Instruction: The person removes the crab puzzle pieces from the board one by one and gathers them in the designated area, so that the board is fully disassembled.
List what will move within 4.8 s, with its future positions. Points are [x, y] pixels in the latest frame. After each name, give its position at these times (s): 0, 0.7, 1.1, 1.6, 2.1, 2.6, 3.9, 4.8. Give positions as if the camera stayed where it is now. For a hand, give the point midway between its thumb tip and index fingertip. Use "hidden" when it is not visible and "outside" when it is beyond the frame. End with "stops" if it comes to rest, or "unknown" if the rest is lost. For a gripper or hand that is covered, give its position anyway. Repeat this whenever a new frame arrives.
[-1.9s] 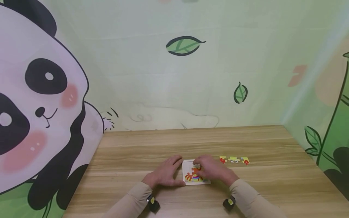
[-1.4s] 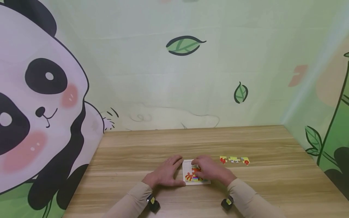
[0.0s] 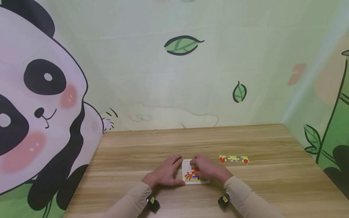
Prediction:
orange crab-body puzzle piece: [195, 171] [195, 170] [195, 170] [196, 170] [197, 169] [197, 167] [206, 163] [215, 162]
right hand: [189, 165] [189, 165] [190, 166] [190, 166] [190, 166] [190, 164] [200, 159] [209, 159]

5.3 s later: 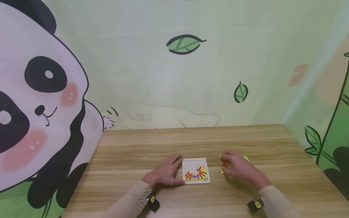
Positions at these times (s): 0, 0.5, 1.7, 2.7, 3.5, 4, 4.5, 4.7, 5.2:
orange crab-body puzzle piece: [224, 163] [229, 166] [238, 170] stops
right hand: [216, 160] [221, 162] [230, 165] [231, 169] [231, 169] [231, 168] [227, 163] [224, 161] [216, 161]

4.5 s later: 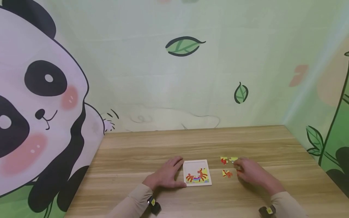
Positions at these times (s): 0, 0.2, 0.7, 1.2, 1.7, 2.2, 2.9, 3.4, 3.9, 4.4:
right hand: [228, 164] [225, 162] [217, 162] [208, 163] [202, 165] [199, 166] stops

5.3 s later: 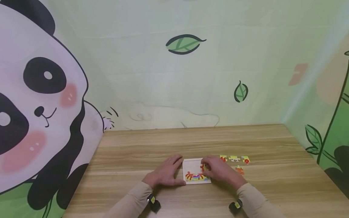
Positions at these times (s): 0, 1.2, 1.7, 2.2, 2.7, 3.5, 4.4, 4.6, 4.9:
yellow and orange edge puzzle piece: [205, 167] [216, 162] [226, 162] [235, 164] [243, 167] [249, 170] stops
right hand: [197, 164] [208, 160] [217, 160] [226, 161] [233, 163] [239, 166] stops

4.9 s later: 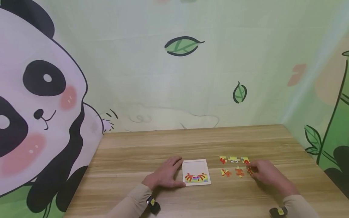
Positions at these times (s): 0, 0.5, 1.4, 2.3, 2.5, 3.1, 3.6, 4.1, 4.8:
right hand: [241, 166] [243, 168] [243, 168] [235, 165] [232, 165] [224, 163] [216, 162] [208, 163] [199, 167]

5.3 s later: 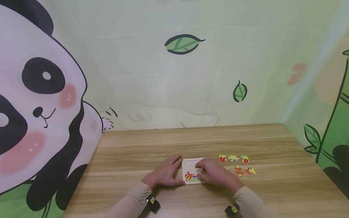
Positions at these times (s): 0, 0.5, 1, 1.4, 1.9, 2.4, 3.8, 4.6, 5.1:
right hand: [193, 166] [188, 170] [186, 169] [185, 169] [184, 170] [185, 171] [185, 173] [187, 172] [188, 173]

